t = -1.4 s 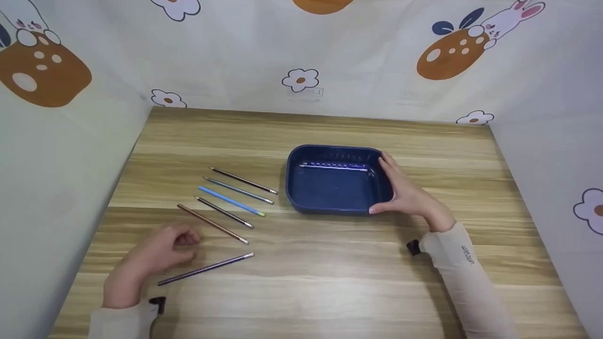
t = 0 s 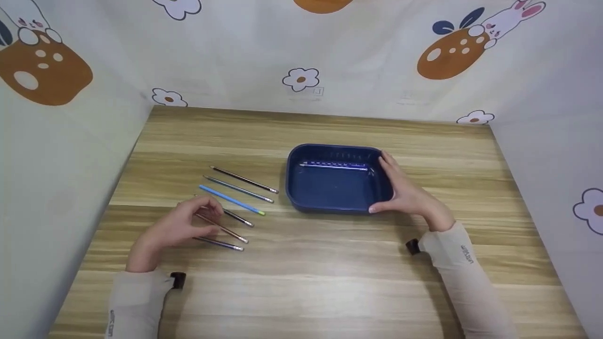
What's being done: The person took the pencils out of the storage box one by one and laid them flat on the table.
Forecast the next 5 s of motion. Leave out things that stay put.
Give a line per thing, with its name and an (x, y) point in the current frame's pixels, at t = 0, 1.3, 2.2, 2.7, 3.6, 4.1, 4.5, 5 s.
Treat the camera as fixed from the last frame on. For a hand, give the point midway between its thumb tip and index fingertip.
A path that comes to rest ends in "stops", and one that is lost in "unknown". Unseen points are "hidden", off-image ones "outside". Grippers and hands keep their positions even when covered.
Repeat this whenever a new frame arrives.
light blue and silver striped pencil: (334, 166) (334, 166) (334, 166) (337, 166) (340, 173) (345, 168) (337, 170) (307, 163)
left hand: (218, 225) (308, 175) (321, 174) (319, 172) (322, 175) (323, 171) (316, 165) (288, 158)

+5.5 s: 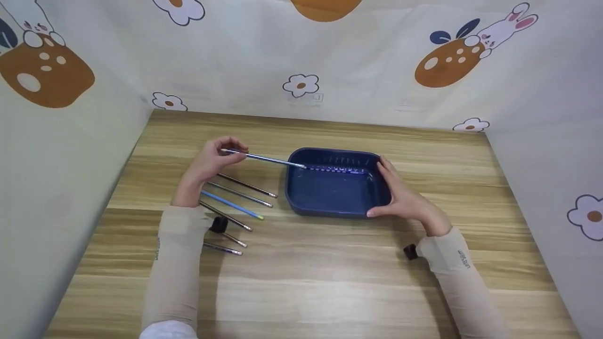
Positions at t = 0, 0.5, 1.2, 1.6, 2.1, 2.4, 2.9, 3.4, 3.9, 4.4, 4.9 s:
light blue and silver striped pencil: (264, 158) (238, 161) (249, 171) stops
left hand: (243, 156) (221, 160) (232, 168) (234, 169) (239, 169) (250, 165) (275, 162) (307, 167) (315, 173) stops

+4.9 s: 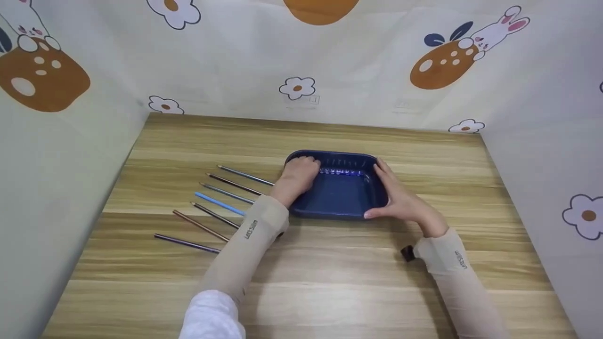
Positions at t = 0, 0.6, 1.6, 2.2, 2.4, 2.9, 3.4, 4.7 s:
dark blue pencil with white pattern: (331, 171) (331, 176) (333, 182) (333, 188) (336, 188) (337, 172) (313, 152) (256, 165)
left hand: (308, 174) (308, 176) (326, 188) (324, 189) (327, 189) (324, 176) (298, 158) (253, 165)

